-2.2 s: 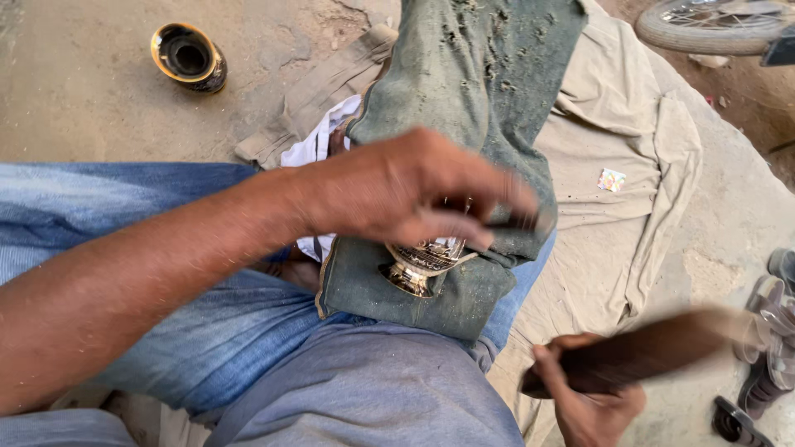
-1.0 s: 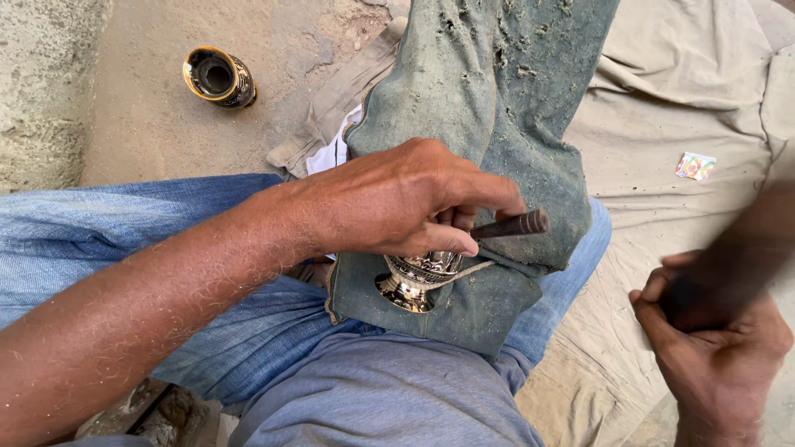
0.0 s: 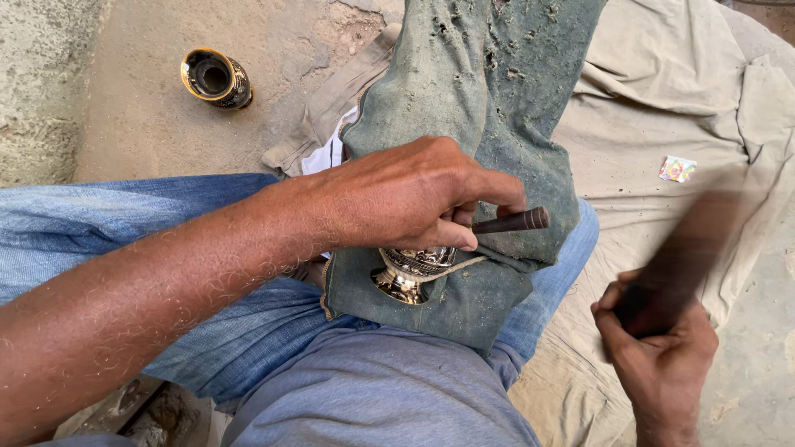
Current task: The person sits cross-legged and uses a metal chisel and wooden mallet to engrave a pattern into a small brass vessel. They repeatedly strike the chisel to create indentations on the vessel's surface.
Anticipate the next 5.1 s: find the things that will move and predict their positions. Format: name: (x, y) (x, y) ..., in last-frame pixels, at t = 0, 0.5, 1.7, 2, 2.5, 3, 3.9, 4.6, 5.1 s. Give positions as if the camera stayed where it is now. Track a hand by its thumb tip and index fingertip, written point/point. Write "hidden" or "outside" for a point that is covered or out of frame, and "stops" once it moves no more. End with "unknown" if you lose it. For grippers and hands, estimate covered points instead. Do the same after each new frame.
dark metal chisel: (503, 223) (503, 214) (503, 195) (501, 193) (497, 187) (494, 182) (417, 125) (515, 234) (519, 267)
wooden mallet stick: (677, 263) (677, 238) (656, 174) (663, 161) (618, 192) (773, 193) (528, 204) (694, 339) (741, 416)
engraved brass vessel: (416, 261) (416, 261) (416, 261) (416, 261) (416, 261) (416, 261) (421, 241) (409, 266) (409, 266)
left hand: (468, 251)/(509, 216) (477, 244)/(519, 201) (478, 230)/(515, 182) (480, 226)/(515, 172) (481, 221)/(513, 165) (478, 220)/(508, 153) (442, 152)/(427, 110) (483, 266)/(529, 222) (482, 286)/(541, 258)
right hand: (607, 306)/(634, 278) (612, 290)/(636, 265) (610, 247)/(633, 214) (616, 237)/(642, 212) (639, 267)/(649, 236) (661, 244)/(693, 216) (479, 282)/(481, 236) (553, 368)/(600, 301) (611, 366)/(649, 365)

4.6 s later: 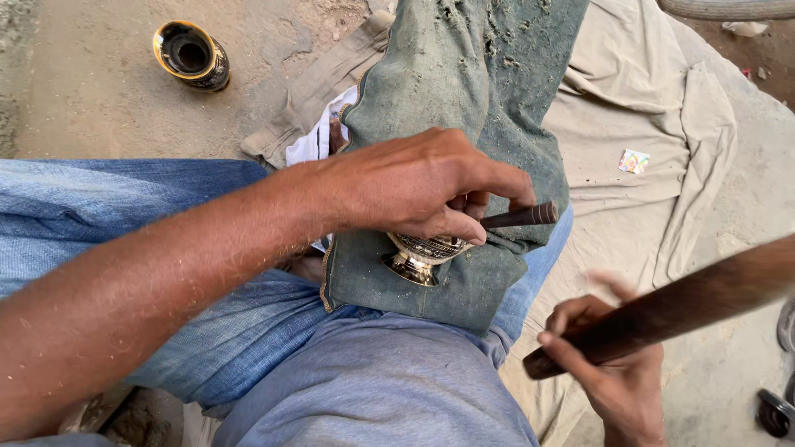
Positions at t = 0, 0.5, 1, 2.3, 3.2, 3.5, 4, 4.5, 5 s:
dark metal chisel: (511, 219) (515, 249) (511, 246) (513, 239) (517, 222) (517, 220) (517, 221) (521, 208) (514, 199)
wooden mallet stick: (665, 310) (704, 376) (612, 320) (609, 297) (746, 302) (634, 270) (664, 253) (734, 263) (683, 237)
left hand: (479, 250)/(523, 207) (480, 270)/(537, 240) (479, 265)/(528, 234) (483, 260)/(535, 227) (489, 251)/(538, 208) (487, 249)/(541, 205) (487, 252)/(545, 207) (498, 244)/(542, 196) (483, 235)/(525, 189)
right hand: (540, 347)/(580, 282) (590, 342)/(623, 338) (556, 357)/(579, 352) (600, 337)/(617, 322) (635, 298)/(664, 290) (641, 303)/(653, 280) (647, 303)/(675, 279) (638, 298)/(666, 279) (625, 280)/(644, 270)

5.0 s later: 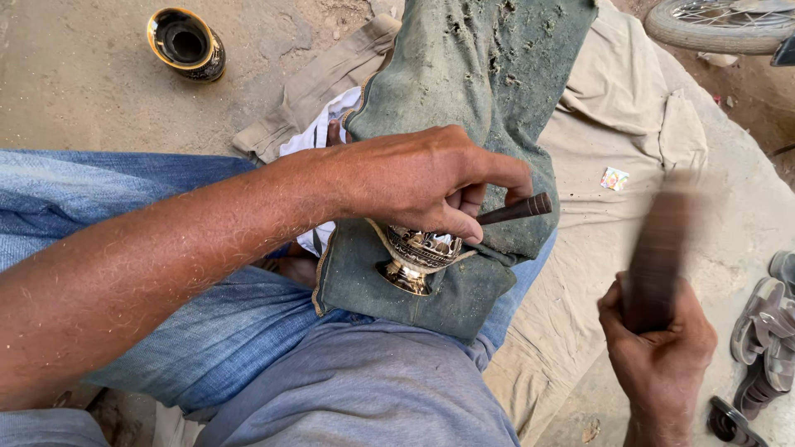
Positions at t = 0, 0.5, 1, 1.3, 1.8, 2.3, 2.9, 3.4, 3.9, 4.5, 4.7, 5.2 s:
dark metal chisel: (507, 212) (506, 226) (507, 229) (501, 227) (503, 217) (500, 210) (501, 207) (500, 204) (504, 206) (507, 212) (514, 192) (496, 183)
wooden mallet stick: (658, 255) (609, 257) (667, 250) (606, 262) (666, 260) (590, 242) (623, 223) (618, 221) (648, 225) (623, 243) (710, 283) (725, 240)
left hand: (475, 245)/(518, 203) (473, 254)/(517, 216) (476, 252)/(523, 217) (468, 251)/(518, 215) (473, 246)/(521, 210) (472, 240)/(513, 198) (475, 238)/(518, 193) (477, 236)/(527, 182) (479, 237)/(529, 183) (483, 240)/(530, 189) (486, 226)/(522, 177) (473, 223)/(509, 170)
right hand: (603, 293)/(621, 284) (593, 306)/(612, 286) (601, 293)/(620, 284) (592, 304)/(612, 281) (589, 292)/(614, 275) (592, 290)/(603, 274) (600, 282)/(618, 257) (617, 281)/(628, 256) (621, 282)/(642, 253) (642, 282)/(654, 268) (642, 268)/(680, 252) (631, 261)/(662, 239)

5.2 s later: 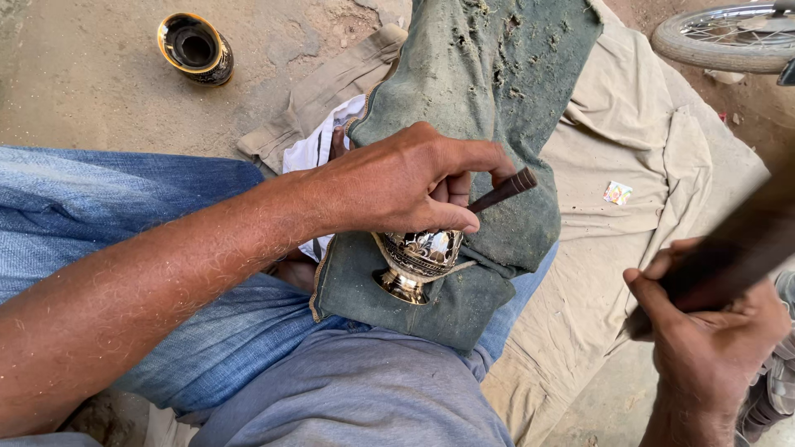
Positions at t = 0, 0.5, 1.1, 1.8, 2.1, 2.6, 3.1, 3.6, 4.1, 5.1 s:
dark metal chisel: (497, 194) (497, 204) (505, 210) (505, 205) (506, 204) (505, 201) (503, 201) (505, 204) (505, 203) (500, 193)
wooden mallet stick: (727, 258) (699, 230) (666, 218) (709, 243) (712, 251) (703, 240) (642, 254) (621, 228) (704, 233) (609, 230)
left hand: (473, 233)/(510, 182) (470, 237)/(505, 194) (475, 241)/(511, 201) (476, 239)/(516, 195) (479, 235)/(519, 190) (478, 233)/(520, 187) (480, 233)/(524, 182) (480, 236)/(528, 179) (479, 235)/(531, 179) (474, 225)/(516, 179)
right hand: (631, 276)/(663, 255) (616, 270)/(647, 236) (612, 289)/(632, 276) (627, 279)/(659, 254) (621, 282)/(648, 257) (609, 279)/(635, 256) (621, 285)/(634, 259) (613, 289)/(628, 264) (619, 282)/(646, 250) (590, 298)/(609, 268)

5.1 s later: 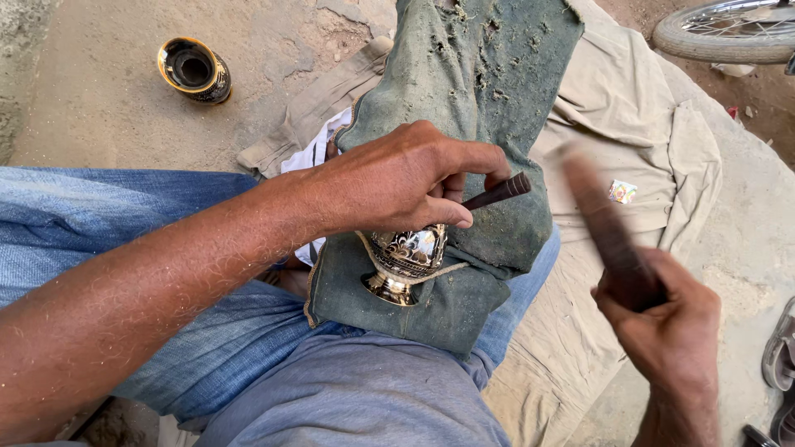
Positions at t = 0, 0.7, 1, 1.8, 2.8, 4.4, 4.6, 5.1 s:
dark metal chisel: (491, 195) (482, 184) (425, 126) (454, 175) (444, 180) (418, 172) (414, 173) (408, 169)
wooden mallet stick: (611, 230) (597, 200) (573, 243) (541, 259) (595, 157) (542, 128) (625, 125) (526, 133)
left hand: (466, 228)/(506, 180) (469, 212)/(500, 159) (447, 148)/(436, 111) (442, 216)/(453, 173) (439, 217)/(447, 165) (420, 211)/(419, 164) (419, 208)/(418, 164) (411, 204)/(405, 161)
right hand: (595, 299)/(613, 268) (600, 276)/(616, 248) (514, 286)/(533, 253) (489, 302)/(510, 271) (576, 244)/(608, 170) (576, 195)/(575, 163) (577, 209)/(574, 162) (577, 183)/(591, 148)

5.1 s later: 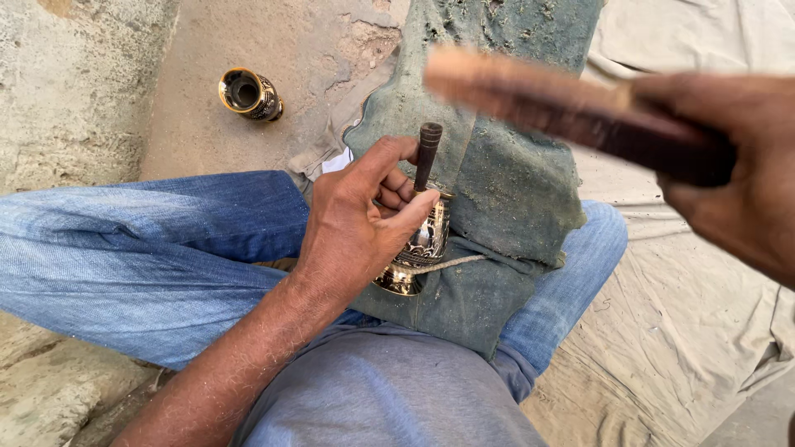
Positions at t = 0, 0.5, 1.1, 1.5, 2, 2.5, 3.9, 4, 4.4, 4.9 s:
dark metal chisel: (425, 161) (420, 159) (415, 160) (408, 161) (409, 161) (407, 162) (424, 173) (424, 172) (467, 175) (505, 202)
wooden mallet stick: (578, 114) (743, 109) (581, 103) (560, 119) (568, 82) (727, 59) (776, 161) outside (766, 214) (731, 266)
left hand: (431, 197)/(421, 154) (428, 195)/(414, 153) (427, 194)/(413, 157) (426, 195)/(411, 158) (425, 196)/(409, 161) (422, 194)/(406, 164) (439, 208)/(416, 180) (441, 208)/(418, 179) (460, 217)/(471, 165) (478, 243)/(516, 195)
right hand: (646, 165)/(663, 121) (644, 116)/(658, 98) (638, 129)/(668, 66) (633, 130)/(665, 74) (639, 117)/(676, 71) (635, 115)/(695, 90) (669, 120)/(701, 104) (681, 160)/(696, 106) (694, 219)/(744, 173) (622, 335)/(662, 294)

